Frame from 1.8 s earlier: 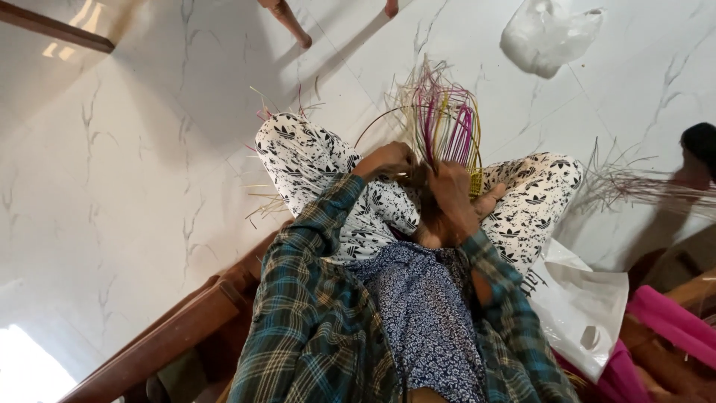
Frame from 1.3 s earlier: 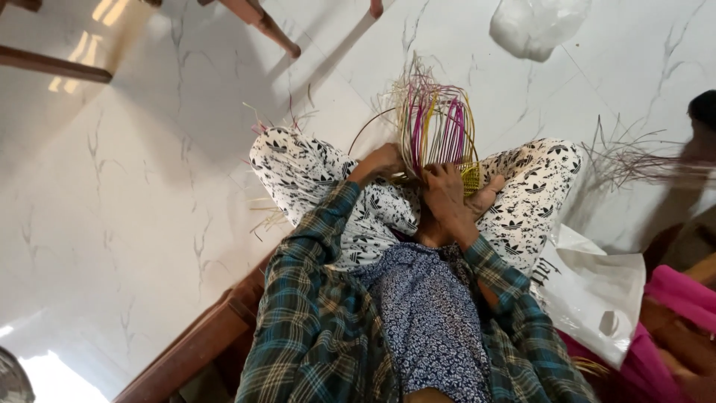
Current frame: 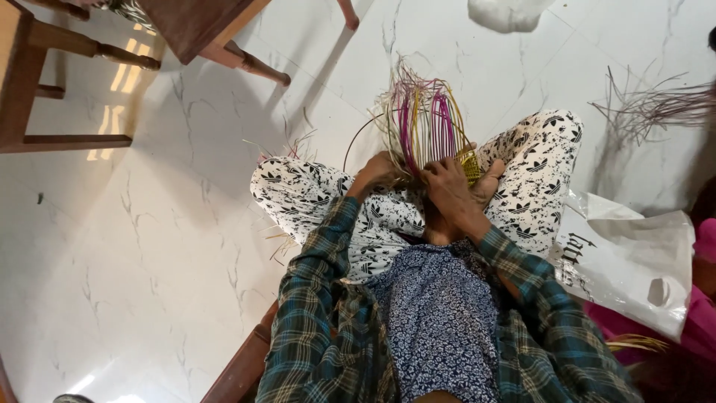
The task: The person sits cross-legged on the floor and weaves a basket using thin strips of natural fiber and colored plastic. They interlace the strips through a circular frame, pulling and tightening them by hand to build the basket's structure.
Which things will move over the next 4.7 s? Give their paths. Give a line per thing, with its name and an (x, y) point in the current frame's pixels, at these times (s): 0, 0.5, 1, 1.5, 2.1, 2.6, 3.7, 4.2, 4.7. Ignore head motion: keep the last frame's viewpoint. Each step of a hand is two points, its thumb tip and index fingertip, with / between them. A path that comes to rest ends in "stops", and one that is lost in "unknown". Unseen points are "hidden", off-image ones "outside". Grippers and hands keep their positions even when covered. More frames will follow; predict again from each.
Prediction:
left hand: (413, 176)/(411, 171) (417, 166)/(412, 169) (408, 165)/(405, 169) (407, 159)/(405, 171) (410, 165)/(400, 176) (410, 168)/(405, 174) (411, 161)/(411, 169) (413, 175)/(408, 167) (420, 179)/(416, 162)
right hand: (420, 177)/(422, 176) (428, 177)/(426, 174) (425, 170)/(426, 167) (425, 172)/(429, 168) (426, 174)/(429, 175) (425, 166)/(439, 161) (432, 179)/(434, 178) (435, 169)/(440, 162) (442, 177)/(447, 172)

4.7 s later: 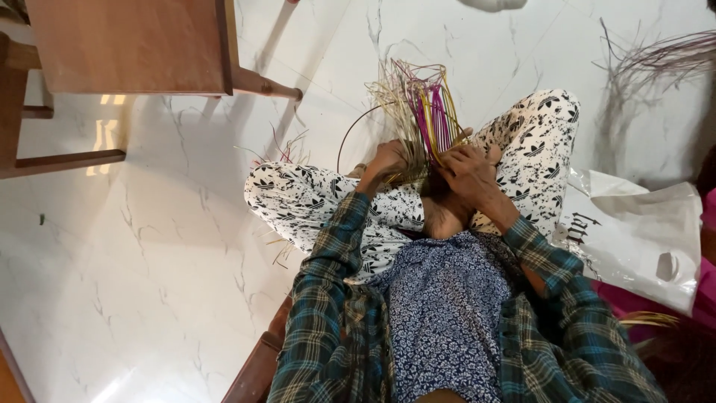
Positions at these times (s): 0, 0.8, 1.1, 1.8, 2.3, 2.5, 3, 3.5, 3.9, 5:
left hand: (418, 169)/(412, 151) (414, 171)/(411, 149) (414, 169)/(407, 158) (419, 150)/(415, 148) (421, 152)/(420, 162) (422, 149)/(411, 151) (429, 161)/(421, 174) (437, 149)/(426, 167) (438, 152)/(427, 169) (434, 156)/(427, 169)
right hand: (438, 166)/(443, 161) (445, 157)/(449, 155) (444, 151)/(454, 148) (448, 158)/(450, 150) (453, 154)/(458, 150) (450, 161)/(457, 151) (450, 146)/(451, 148) (451, 165)/(451, 163) (448, 158)/(456, 151) (452, 149)/(452, 146)

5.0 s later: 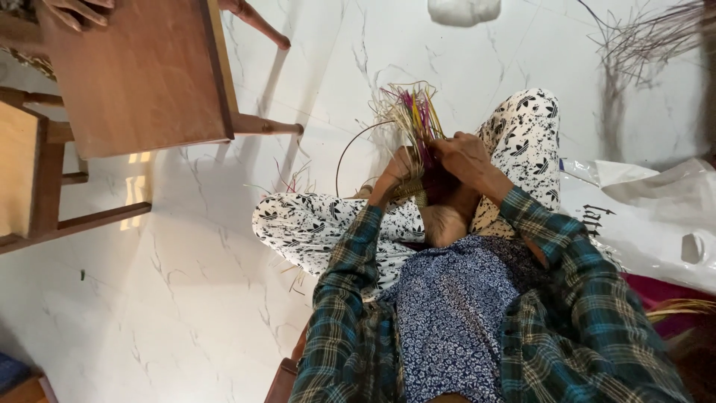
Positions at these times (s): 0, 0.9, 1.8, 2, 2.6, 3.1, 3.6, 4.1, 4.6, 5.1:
left hand: (427, 161)/(423, 175) (431, 164)/(428, 170) (428, 166)/(419, 178) (441, 162)/(439, 172) (442, 161)/(432, 166) (431, 155)/(425, 161) (426, 155)/(423, 157) (428, 153)/(426, 157) (422, 159)/(417, 156) (424, 148)/(426, 154)
right hand: (441, 152)/(441, 149) (445, 159)/(451, 153) (448, 168)/(452, 163) (454, 157)/(461, 153) (458, 167)/(462, 165) (454, 152)/(457, 147) (449, 150)/(452, 147) (444, 158)/(445, 152) (438, 148)/(442, 141) (449, 156)/(453, 149)

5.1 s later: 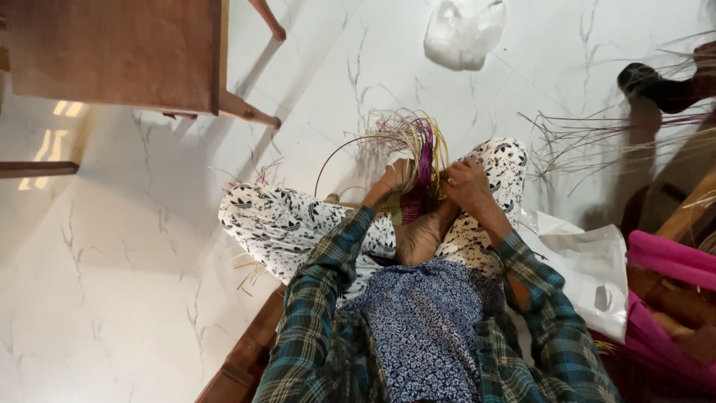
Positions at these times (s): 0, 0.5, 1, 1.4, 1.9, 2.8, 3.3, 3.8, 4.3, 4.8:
partly woven basket of natural, magenta and yellow strips: (418, 171) (418, 171) (419, 171) (422, 161) (405, 153) (396, 172) (392, 179) (389, 179) (393, 179) (397, 179)
left hand: (410, 171)/(410, 177) (411, 168)/(408, 168) (423, 170)/(411, 173) (395, 137)/(407, 138) (415, 142)/(407, 137) (399, 137)/(401, 120) (401, 125)/(394, 103) (388, 113)/(387, 93) (395, 108)/(383, 94) (391, 95)/(380, 92)
right hand: (440, 182)/(445, 177) (435, 175)/(436, 170) (444, 178)/(447, 179) (442, 164)/(443, 140) (407, 172)/(435, 135) (414, 198)/(434, 192) (405, 211)/(428, 210) (420, 218)/(426, 219) (441, 227)/(446, 234) (468, 204)/(457, 212)

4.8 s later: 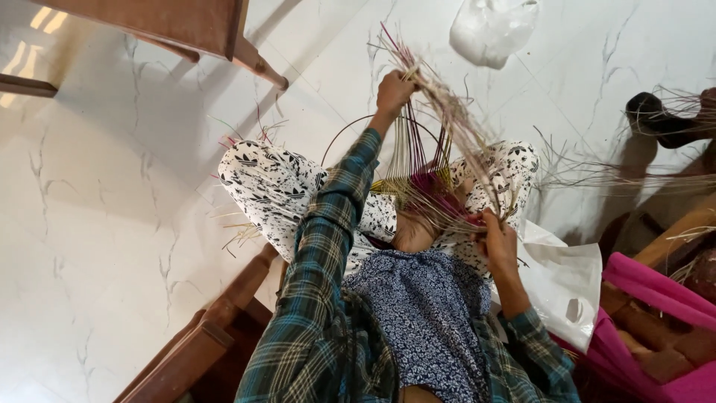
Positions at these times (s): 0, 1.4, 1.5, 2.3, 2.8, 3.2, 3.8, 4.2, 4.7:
partly woven basket of natural, magenta and yellow strips: (427, 176) (425, 177) (427, 177) (423, 169) (404, 164) (411, 150) (412, 154) (403, 157) (402, 156)
left hand: (425, 83)/(414, 77) (453, 136)/(463, 131) (456, 162)/(454, 158) (468, 120)/(499, 115) (450, 177)/(468, 170) (443, 195)/(443, 169) (438, 132)/(444, 126) (364, 166)/(360, 164) (369, 165)/(367, 165)
right hand: (487, 212)/(474, 218) (506, 223)/(509, 222) (511, 227)/(516, 228) (568, 231)/(563, 247) (446, 149)/(448, 148) (445, 151)/(443, 148) (439, 144)/(437, 146) stops

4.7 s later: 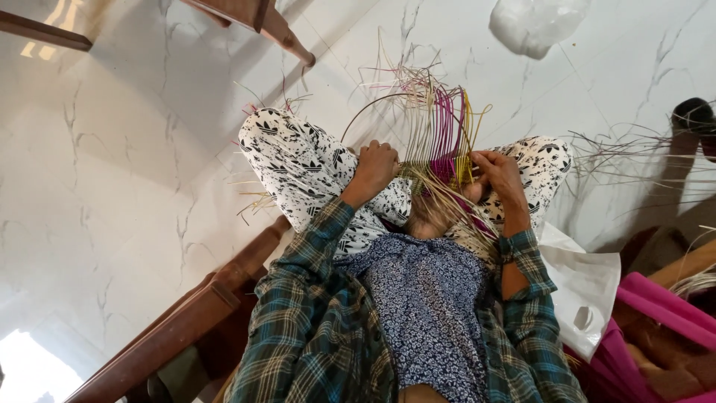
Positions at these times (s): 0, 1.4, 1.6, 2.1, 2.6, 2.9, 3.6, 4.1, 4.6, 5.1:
partly woven basket of natural, magenta and yellow strips: (434, 166) (438, 164) (438, 164) (441, 169) (442, 173) (442, 166) (444, 161) (449, 163) (465, 168) (473, 178)
left hand: (395, 165)/(393, 165) (392, 172)/(393, 165) (390, 169)/(392, 167) (393, 165)/(393, 165) (394, 178)/(394, 172) (396, 177)/(400, 172) (397, 173)/(395, 167) (386, 157)/(380, 152) (255, 124)/(251, 122) (255, 161)/(257, 154)
right hand: (473, 156)/(471, 154) (461, 186)/(473, 158) (459, 183)/(470, 155) (462, 189)/(479, 169) (464, 170)/(463, 167) (419, 171)/(425, 165) (414, 171)/(415, 167) (413, 170)/(414, 167) (415, 171)/(416, 170) (427, 145)/(429, 148)

